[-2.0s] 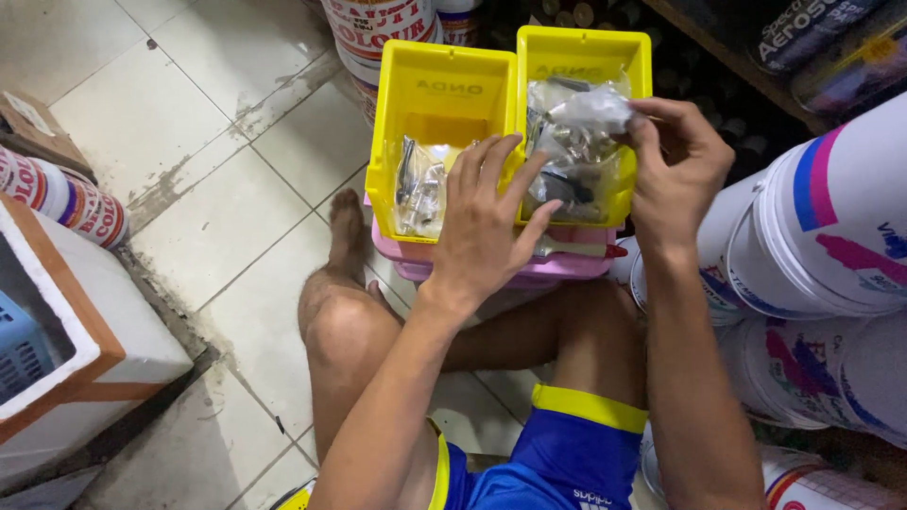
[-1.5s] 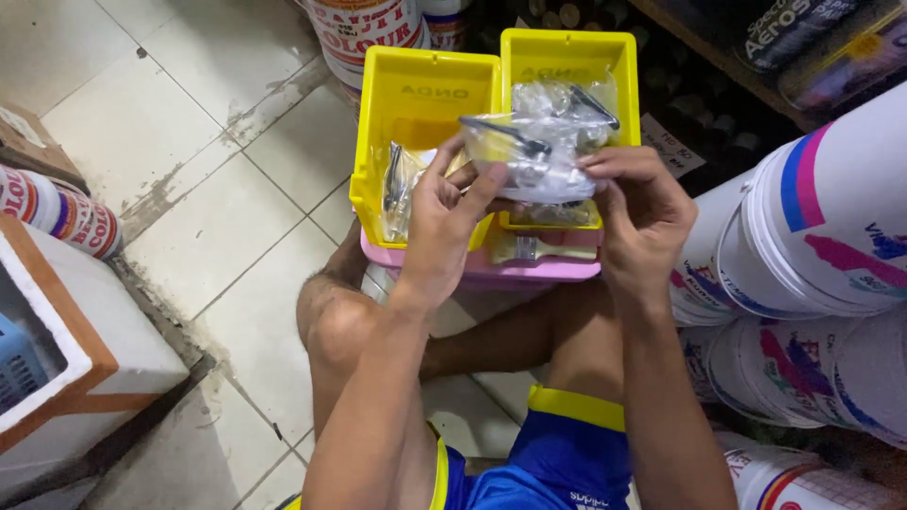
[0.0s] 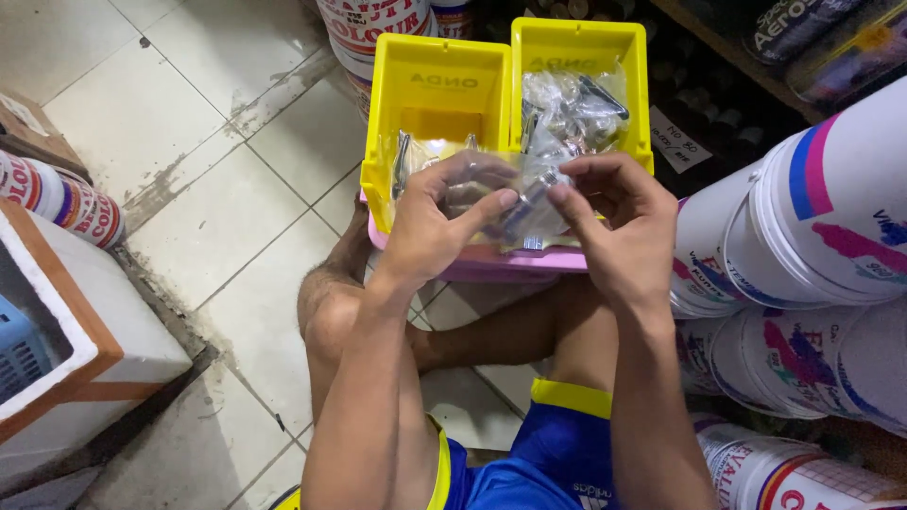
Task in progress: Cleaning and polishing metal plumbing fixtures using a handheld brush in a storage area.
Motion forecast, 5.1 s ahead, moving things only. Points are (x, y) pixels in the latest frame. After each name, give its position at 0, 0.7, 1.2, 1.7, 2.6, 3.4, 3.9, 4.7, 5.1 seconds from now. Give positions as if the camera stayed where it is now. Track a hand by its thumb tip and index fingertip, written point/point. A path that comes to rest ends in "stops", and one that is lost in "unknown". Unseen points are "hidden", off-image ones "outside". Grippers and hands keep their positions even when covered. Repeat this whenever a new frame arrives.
chrome faucet with black lever: (524, 203) (529, 187) (519, 195) (526, 195) (518, 207) (523, 192) (510, 187) (519, 205) (523, 205)
left hand: (517, 197)/(519, 171) (515, 200)/(519, 173) (509, 193)/(510, 170) (516, 195)/(516, 175) (455, 142)/(485, 161) (517, 195)/(496, 163) (510, 184)/(482, 149) (519, 207)/(497, 168) (518, 209)/(498, 171)
right hand: (544, 191)/(561, 167) (562, 175)/(558, 173) (591, 172)/(587, 151) (599, 164)/(592, 161) (620, 161)/(609, 163) (557, 187)/(567, 190) (605, 181)/(616, 169) (543, 218)/(553, 198) (536, 229)/(533, 198)

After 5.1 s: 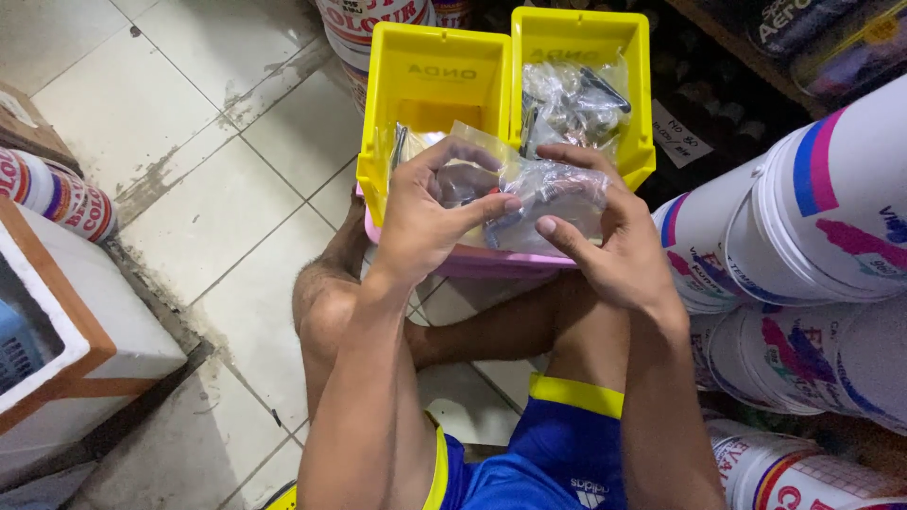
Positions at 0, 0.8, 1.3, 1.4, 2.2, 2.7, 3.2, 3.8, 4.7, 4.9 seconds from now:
chrome faucet with black lever: (522, 201) (547, 183) (675, 195) (678, 201) (600, 273) (556, 243) (636, 234) (629, 244) (643, 240) (641, 250)
clear plastic bag: (530, 188) (540, 169) (486, 139) (484, 131) (522, 126) (626, 152) (615, 148) (589, 201) (526, 167) (405, 103)
left hand: (516, 205)/(497, 166) (473, 157)/(477, 148) (420, 143)/(388, 113) (417, 137)/(413, 105) (438, 141)/(442, 86) (530, 200)/(525, 115) (512, 193)/(494, 99) (513, 196)/(535, 166) (468, 207)/(471, 100) (378, 152)/(346, 56)
right hand: (535, 225)/(532, 194) (588, 198)/(579, 182) (731, 175)/(717, 188) (721, 175)/(714, 182) (594, 217)/(636, 171) (512, 230)/(578, 147) (593, 221)/(660, 138) (588, 225)/(602, 178) (603, 220)/(628, 166) (632, 207)/(628, 178)

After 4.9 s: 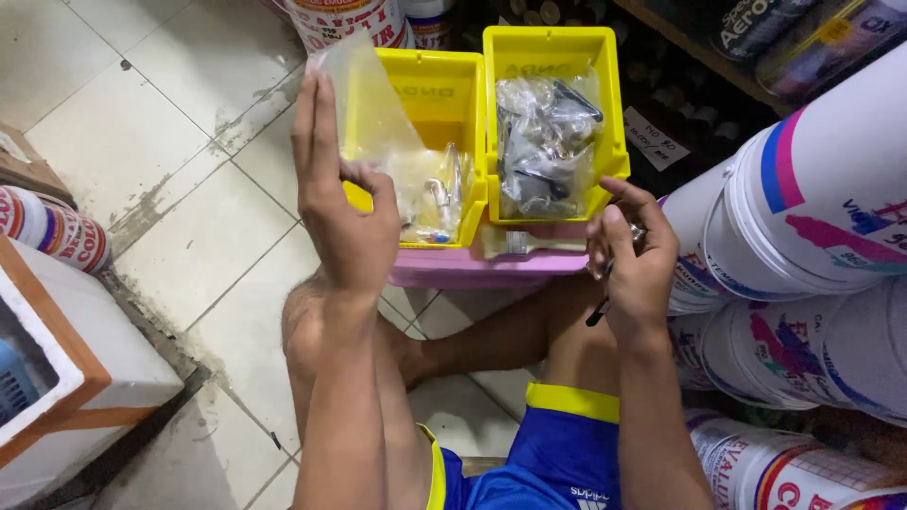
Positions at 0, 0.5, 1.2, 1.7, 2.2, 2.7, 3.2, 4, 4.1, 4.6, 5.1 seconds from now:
chrome faucet with black lever: (621, 252) (618, 257) (609, 254) (561, 226) (535, 222) (536, 221) (534, 221) (532, 233) (531, 233) (532, 235) (535, 240)
clear plastic bag: (371, 125) (443, 108) (441, 138) stops
left hand: (359, 170)/(320, 82) (413, 183)/(458, 110) (491, 188)/(482, 147) (551, 247)/(550, 222) (522, 237)/(525, 213) (523, 236)/(525, 208) (520, 237)/(523, 209) (530, 256)/(547, 216) (533, 255)/(548, 214) (525, 241)/(554, 215) (530, 243)/(557, 218)
right hand: (609, 211)/(604, 182) (607, 213)/(595, 199) (611, 216)/(607, 185) (594, 225)/(603, 164) (570, 220)/(565, 205) (579, 219)/(583, 208) (571, 221)/(574, 217) (555, 240)/(582, 232) (556, 242)/(581, 236) (551, 248)/(559, 240) (550, 259)/(559, 253)

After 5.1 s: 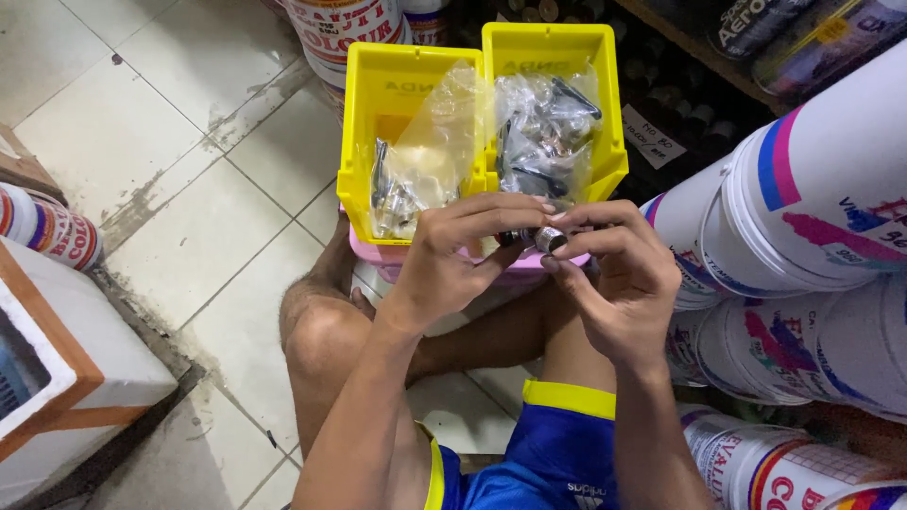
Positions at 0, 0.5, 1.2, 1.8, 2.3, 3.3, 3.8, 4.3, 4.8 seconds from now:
chrome faucet with black lever: (534, 238) (514, 248) (442, 173) (472, 189) (472, 195) (490, 208) (487, 213) (496, 201) (499, 198)
paintbrush with red-tipped handle: hidden (559, 239) (543, 253) (625, 217) (572, 240) (590, 258) (572, 258) (599, 245) (602, 267)
left hand: (529, 241)/(557, 215) (525, 250)/(533, 233) (460, 185)/(459, 147) (497, 209)/(482, 152) (504, 214)/(489, 162) (504, 235)/(511, 175) (499, 239)/(499, 185) (496, 215)/(512, 185) (497, 215)/(517, 175)
right hand: (549, 257)/(558, 251) (560, 237)/(560, 226) (555, 272)/(560, 249) (669, 259)/(666, 236) (595, 282)/(594, 270) (626, 291)/(612, 270) (594, 292)/(590, 279) (619, 276)/(615, 262) (623, 301)/(621, 285)

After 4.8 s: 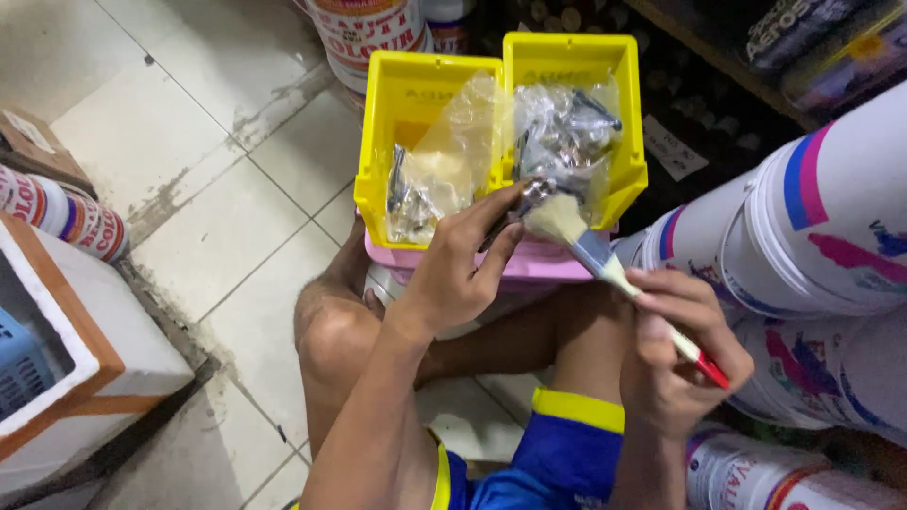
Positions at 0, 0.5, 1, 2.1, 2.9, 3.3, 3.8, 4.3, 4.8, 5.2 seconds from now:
chrome faucet with black lever: (519, 207) (509, 203) (506, 211) (518, 231) (541, 323) (532, 285) (528, 241) (524, 239) (526, 218) (539, 209)
paintbrush with red-tipped handle: (621, 280) (629, 263) (606, 264) (613, 273) (604, 255) (650, 241) (633, 279) (635, 295) (626, 281) (640, 297)
left hand: (516, 224)/(538, 185) (499, 217)/(526, 184) (508, 224)/(521, 205) (532, 244)/(558, 205) (548, 339)/(585, 219) (551, 289)/(551, 188) (527, 235)/(518, 205) (550, 264)/(544, 204) (559, 259)/(538, 200) (556, 246)/(546, 194)
right hand: (641, 315)/(639, 299) (648, 292)/(642, 282) (625, 285)/(620, 279) (637, 285)/(637, 267) (615, 239)/(593, 183) (626, 258)/(620, 255) (609, 292)/(613, 284) (599, 295)/(637, 295) (590, 293)/(622, 287) (632, 312)/(644, 302)

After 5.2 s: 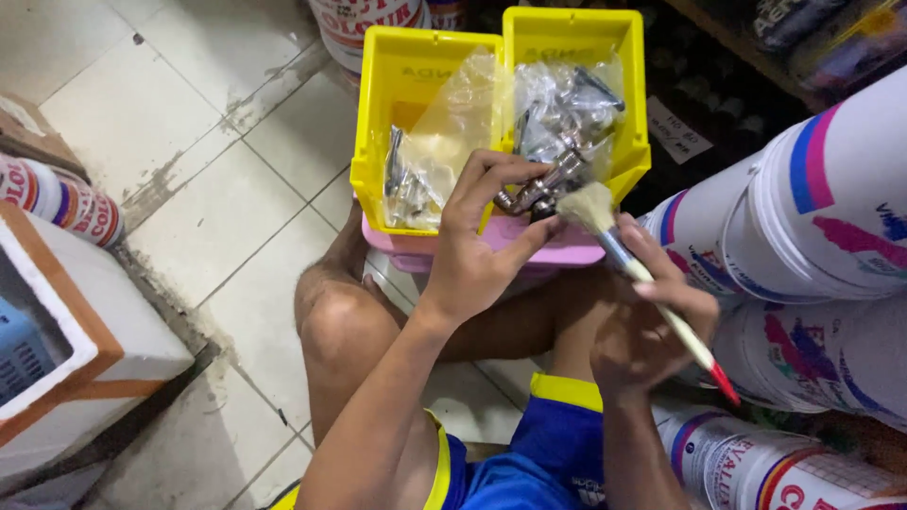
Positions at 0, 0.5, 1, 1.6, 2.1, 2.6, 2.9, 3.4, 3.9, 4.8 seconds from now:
chrome faucet with black lever: (540, 190) (548, 197) (546, 189) (523, 234) (503, 251) (508, 235) (511, 239) (503, 237) (500, 230) (508, 236)
paintbrush with red-tipped handle: (642, 280) (639, 268) (658, 293) (616, 306) (593, 294) (634, 288) (626, 280) (617, 283) (624, 283) (607, 273)
left hand: (556, 228)/(547, 174) (567, 240)/(554, 176) (554, 231)/(550, 174) (530, 255)/(544, 205) (520, 272)/(514, 222) (511, 255)/(506, 215) (518, 261)/(509, 223) (514, 257)/(510, 220) (511, 244)/(499, 213) (544, 274)/(507, 201)
right hand: (634, 296)/(646, 285) (596, 280)/(634, 275) (639, 286)/(671, 302) (648, 348)/(619, 318) (615, 309)/(594, 288) (658, 294)/(626, 278) (643, 284)/(623, 271) (635, 282)/(612, 273) (649, 284)/(615, 274) (639, 279)/(605, 269)

